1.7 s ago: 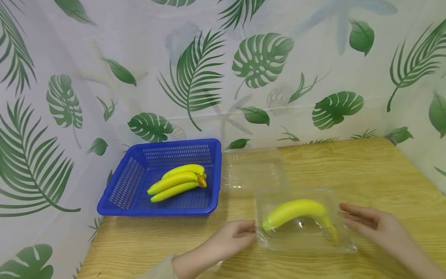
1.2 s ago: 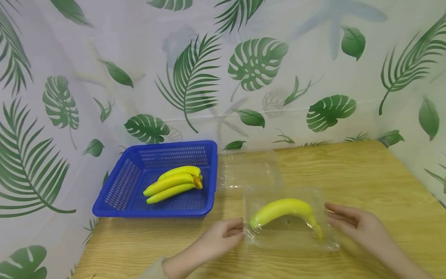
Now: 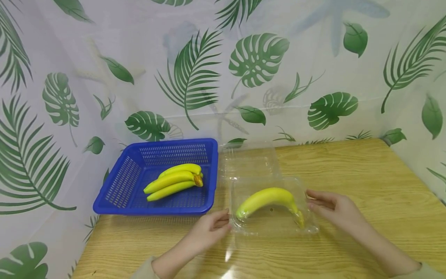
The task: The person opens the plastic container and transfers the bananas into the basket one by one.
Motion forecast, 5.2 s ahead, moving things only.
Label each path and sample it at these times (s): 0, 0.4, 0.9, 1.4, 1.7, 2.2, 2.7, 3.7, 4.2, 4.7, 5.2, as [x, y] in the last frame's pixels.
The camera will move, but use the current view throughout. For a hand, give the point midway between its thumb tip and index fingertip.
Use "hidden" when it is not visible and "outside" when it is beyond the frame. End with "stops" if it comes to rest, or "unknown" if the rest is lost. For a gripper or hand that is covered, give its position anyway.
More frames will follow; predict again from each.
left hand: [237, 211] [235, 211] [234, 208] [246, 210] [249, 212] [249, 216] [248, 214] [250, 214] [248, 205] stops
right hand: [306, 194] [309, 195] [314, 196] [308, 205] [307, 207] [304, 212] [305, 211] [305, 212] [301, 213] [298, 212] [298, 210]

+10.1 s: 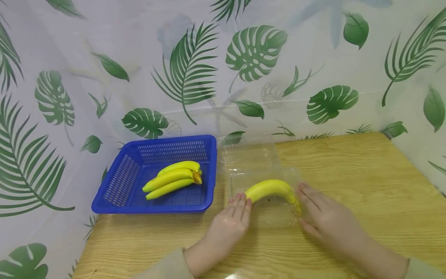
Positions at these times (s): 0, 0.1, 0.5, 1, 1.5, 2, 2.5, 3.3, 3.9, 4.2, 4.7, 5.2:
left hand: [251, 198] [250, 198] [250, 198] [251, 199] [250, 197] [251, 198] [252, 201] [250, 198] [246, 190] [245, 184] [244, 169] [244, 160]
right hand: [298, 200] [297, 199] [297, 198] [300, 201] [298, 200] [298, 201] [298, 199] [297, 195] [300, 185] [299, 178] [299, 166] [296, 157]

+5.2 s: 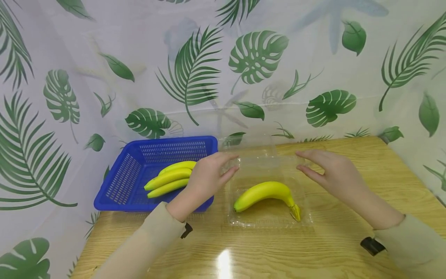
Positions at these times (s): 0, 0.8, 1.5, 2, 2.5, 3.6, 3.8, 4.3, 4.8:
left hand: [245, 160] [243, 154] [243, 152] [242, 152] [232, 156] [240, 181] [247, 184] [258, 191] [260, 186]
right hand: [296, 158] [297, 151] stops

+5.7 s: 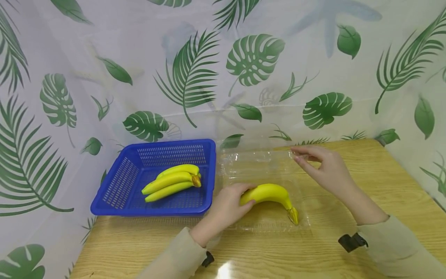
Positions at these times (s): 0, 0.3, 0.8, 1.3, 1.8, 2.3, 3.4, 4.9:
single yellow banana: [267, 192] [267, 192] [267, 193] [267, 193] [267, 190] [268, 187] [259, 184] [198, 176]
left hand: [260, 188] [259, 189] [259, 191] [259, 191] [258, 190] [257, 188] [248, 184] [194, 181]

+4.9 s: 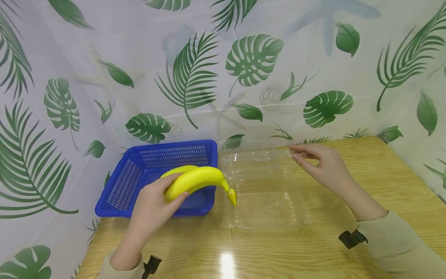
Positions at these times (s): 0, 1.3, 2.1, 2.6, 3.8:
single yellow banana: [199, 176] [169, 177] [166, 186] [162, 191] [161, 191]
left hand: [196, 181] [169, 179] [170, 185] [169, 186] [168, 175]

